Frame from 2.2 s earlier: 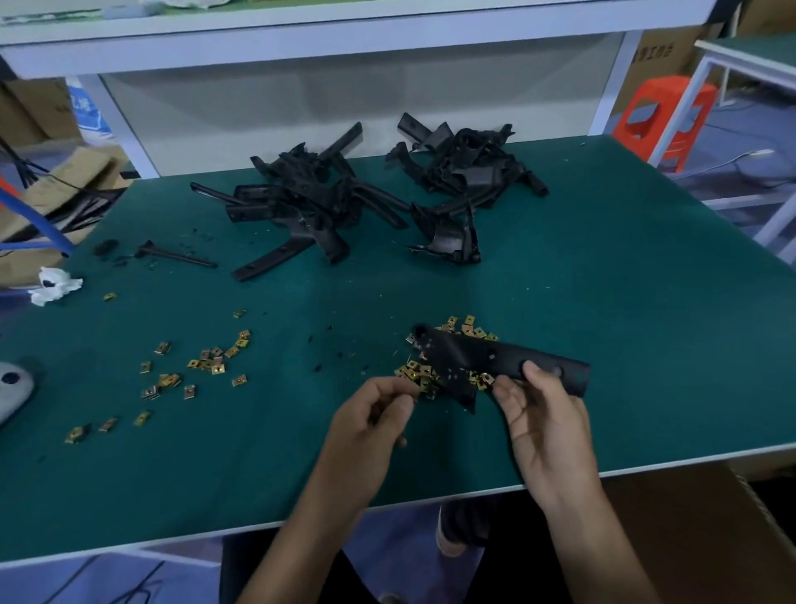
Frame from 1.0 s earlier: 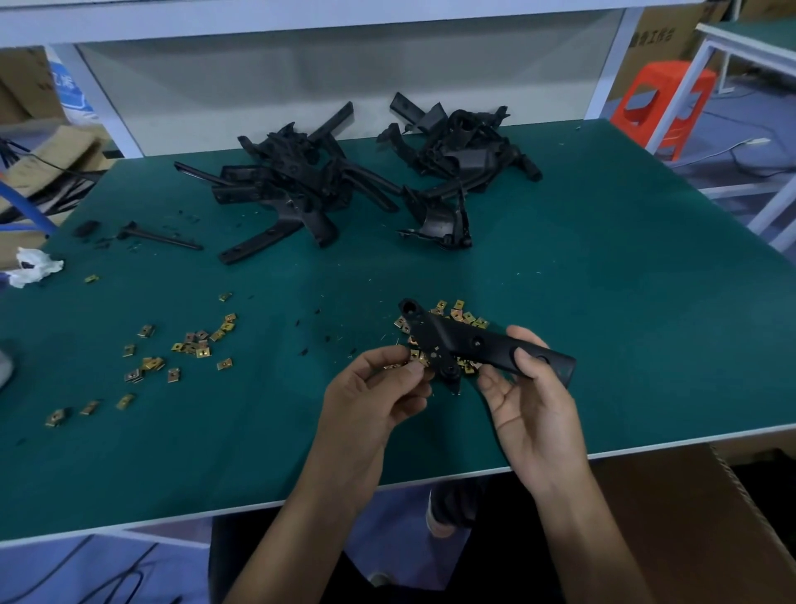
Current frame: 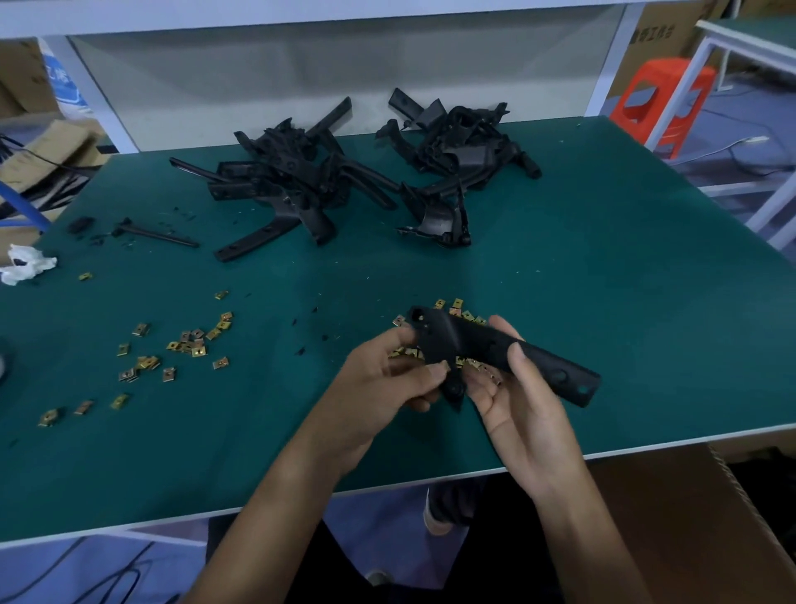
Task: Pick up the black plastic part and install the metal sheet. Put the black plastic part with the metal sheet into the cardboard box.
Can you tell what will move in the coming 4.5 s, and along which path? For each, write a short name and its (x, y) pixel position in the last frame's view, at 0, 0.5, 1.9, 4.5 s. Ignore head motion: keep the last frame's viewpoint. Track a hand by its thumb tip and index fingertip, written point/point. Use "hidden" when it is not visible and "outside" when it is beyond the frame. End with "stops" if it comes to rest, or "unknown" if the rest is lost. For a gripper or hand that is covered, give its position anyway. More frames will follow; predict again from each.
black angled plastic part: (491, 349) (524, 343) (496, 349) hidden
small brass metal clip: (444, 366) (482, 349) (448, 373) hidden
small brass metal clip: hidden (449, 384) (422, 334) hidden
left hand: (442, 365)/(447, 347) (454, 383)/(454, 377) (421, 332)/(431, 350) (332, 347)/(339, 342)
right hand: (507, 344)/(489, 318) (538, 337)/(519, 314) (507, 347)/(488, 319) (783, 451)/(723, 420)

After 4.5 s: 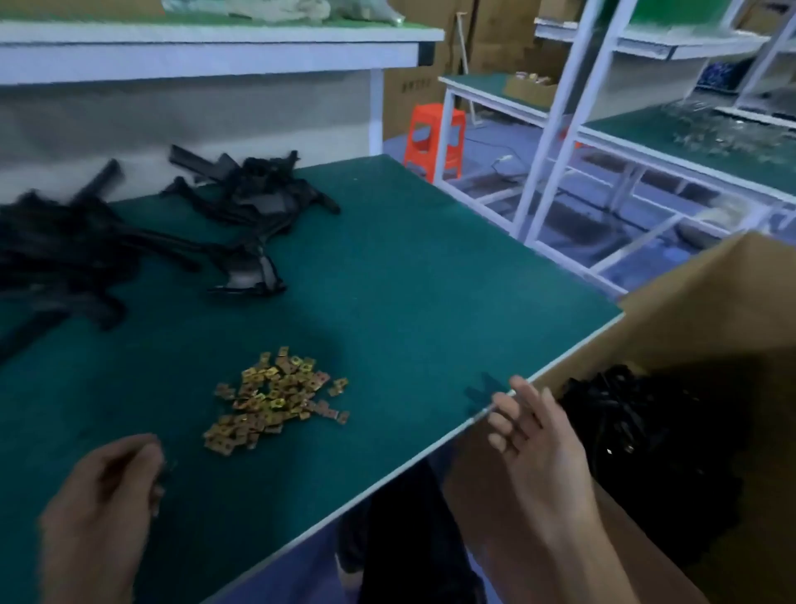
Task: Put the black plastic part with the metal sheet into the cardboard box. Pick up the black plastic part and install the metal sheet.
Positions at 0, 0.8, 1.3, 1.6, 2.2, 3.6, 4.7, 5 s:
black angled plastic part: (249, 279) (249, 279) (252, 277) (249, 275) (181, 230) (274, 362) (263, 336) (258, 344)
left hand: (140, 448)/(151, 439) (222, 307)/(223, 284) (233, 311)/(205, 297) (196, 308)/(202, 311) (179, 299)/(185, 310) (207, 407)/(201, 405) (164, 401)/(163, 402) (154, 411)/(153, 392)
right hand: (536, 391)/(504, 381) (297, 405)/(294, 416) (291, 403)/(292, 423) (293, 402)/(293, 422) (293, 404)/(294, 425) (268, 345)/(252, 377) (261, 326)/(253, 353) (255, 331)/(255, 366)

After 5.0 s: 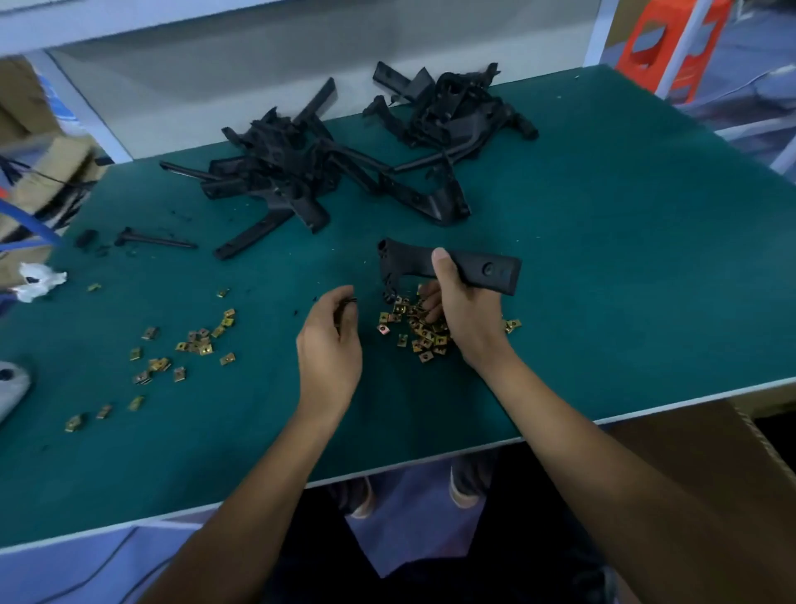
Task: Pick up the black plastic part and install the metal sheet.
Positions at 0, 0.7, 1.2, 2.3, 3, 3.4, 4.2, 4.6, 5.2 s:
black angled plastic part: (442, 265) (444, 264) (449, 264) (431, 270) (412, 273) (427, 260) (435, 272) (418, 282) (408, 290)
small brass metal clip: hidden (363, 299) (375, 307) (367, 298) (351, 299) (372, 280) (379, 298) (370, 319) (359, 322)
left hand: (349, 306)/(348, 290) (358, 305)/(358, 298) (374, 308)/(371, 304) (360, 293)/(371, 314) (351, 297)/(353, 315) (331, 288)/(350, 295) (341, 300)/(343, 296) (338, 301)/(342, 293) (333, 302)/(328, 292)
right hand: (441, 252)/(432, 287) (441, 253)/(431, 293) (445, 251)/(431, 283) (427, 258)/(414, 275) (402, 270)/(408, 298) (424, 255)/(414, 297) (434, 258)/(424, 302) (417, 269)/(418, 312) (402, 282)/(408, 315)

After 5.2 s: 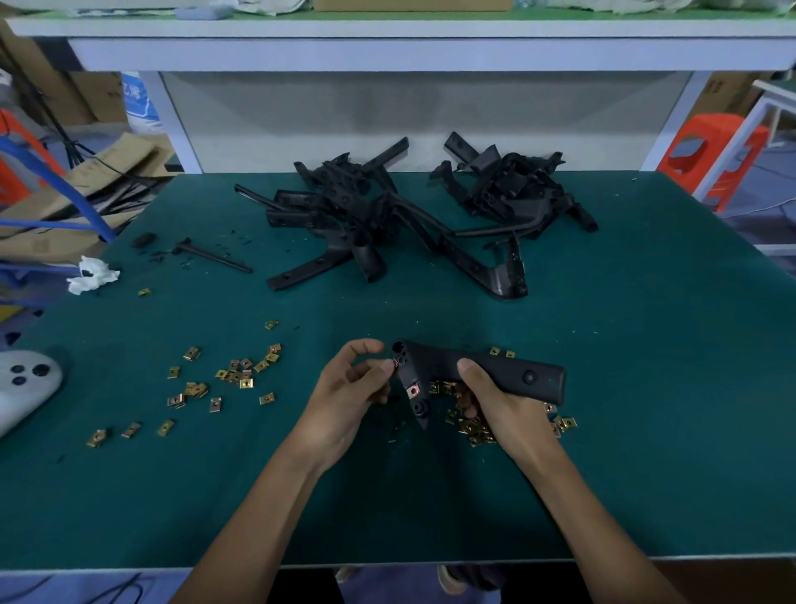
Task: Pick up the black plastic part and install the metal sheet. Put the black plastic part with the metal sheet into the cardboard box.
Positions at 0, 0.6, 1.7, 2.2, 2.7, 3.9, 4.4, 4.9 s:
black angled plastic part: (470, 369) (479, 371) (473, 376) (690, 487) hidden hidden hidden hidden
black angled plastic part: (486, 276) (486, 276) (486, 276) (486, 276) (486, 276) (492, 288) (683, 377) (669, 415)
small brass metal clip: (414, 391) (429, 402) (417, 401) (598, 469) hidden hidden hidden hidden
small brass metal clip: (394, 362) (402, 380) (406, 366) (597, 421) hidden hidden hidden hidden
left hand: (390, 364)/(385, 352) (402, 384)/(395, 359) (391, 351)/(401, 353) (368, 354)/(379, 355) (371, 351)/(379, 360) (473, 302)/(489, 302) (527, 377)/(534, 380) (546, 418)/(550, 413)
right hand: (466, 359)/(465, 394) (470, 365)/(465, 380) (464, 372)/(469, 380) (676, 465)/(661, 475) outside (461, 376)/(471, 324) (680, 360)/(677, 356) (669, 399)/(659, 399)

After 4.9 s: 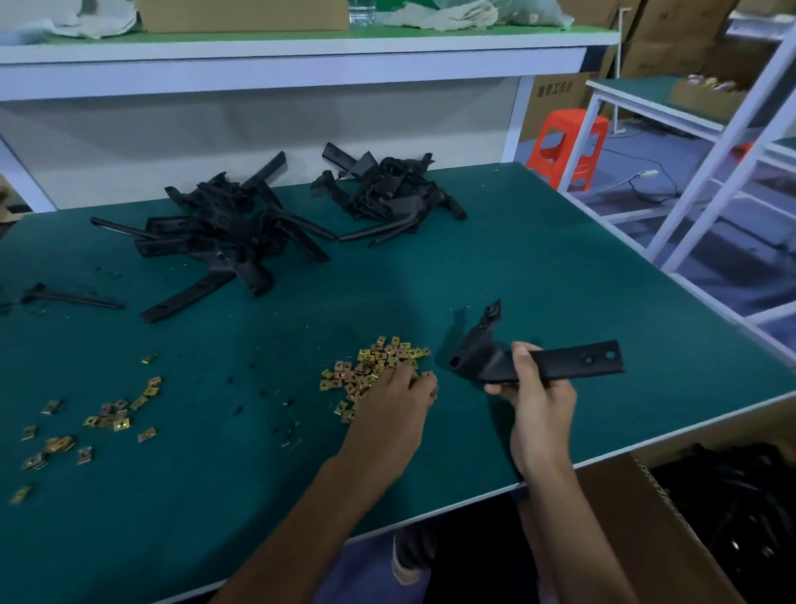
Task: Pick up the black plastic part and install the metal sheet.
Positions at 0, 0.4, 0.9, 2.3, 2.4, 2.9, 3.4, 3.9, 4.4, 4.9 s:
black angled plastic part: (529, 364) (450, 354) (415, 360) (409, 361) (409, 363) (403, 363) (442, 353) (427, 355) (408, 359) (406, 362)
small brass metal clip: hidden hidden (309, 366) (331, 395) (335, 399) (345, 404) (390, 357) (366, 374) (345, 397) (343, 400)
left hand: (427, 389)/(432, 384) (304, 360)/(318, 344) (308, 373)/(310, 359) (329, 395)/(332, 378) (329, 397)/(332, 377) (342, 397)/(335, 365) (368, 420)/(366, 406) (309, 367)/(320, 380) (295, 366)/(311, 374) (299, 377)/(306, 363)
right hand: (518, 350)/(510, 351) (434, 343)/(423, 346) (392, 347)/(381, 356) (385, 350)/(371, 360) (385, 350)/(374, 363) (380, 351)/(373, 363) (428, 333)/(408, 341) (409, 335)/(392, 348) (388, 344)/(374, 360) (385, 347)/(374, 364)

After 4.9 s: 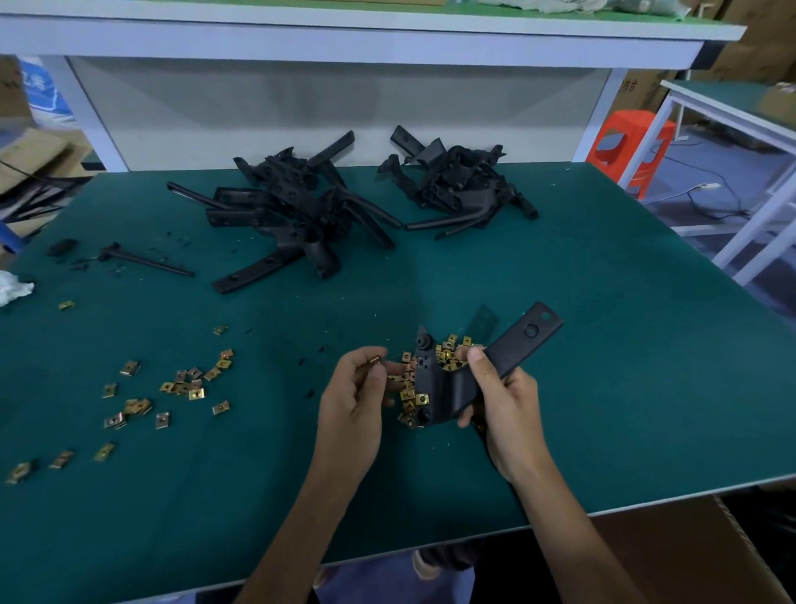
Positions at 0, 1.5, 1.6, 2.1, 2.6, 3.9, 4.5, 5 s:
black angled plastic part: (485, 366) (472, 372) (473, 371) (465, 377) (461, 378) (483, 373) (507, 365) (512, 364)
small brass metal clip: (422, 399) (413, 416) (417, 417) (416, 429) (417, 430) (433, 421) (457, 402) (465, 393)
small brass metal clip: (376, 360) (399, 380) (400, 383) (400, 393) (401, 395) (424, 384) (348, 371) hidden
left hand: (375, 369)/(385, 355) (393, 383)/(402, 362) (394, 385)/(400, 362) (399, 393)/(402, 363) (399, 395)/(405, 360) (411, 380)/(424, 390) (337, 367)/(343, 378) (417, 418)/(401, 413)
right hand: (474, 350)/(454, 365) (455, 359)/(449, 391) (456, 358)/(453, 393) (443, 365)/(442, 384) (439, 370)/(455, 400) (464, 355)/(451, 378) (492, 347)/(464, 357) (500, 345)/(467, 353)

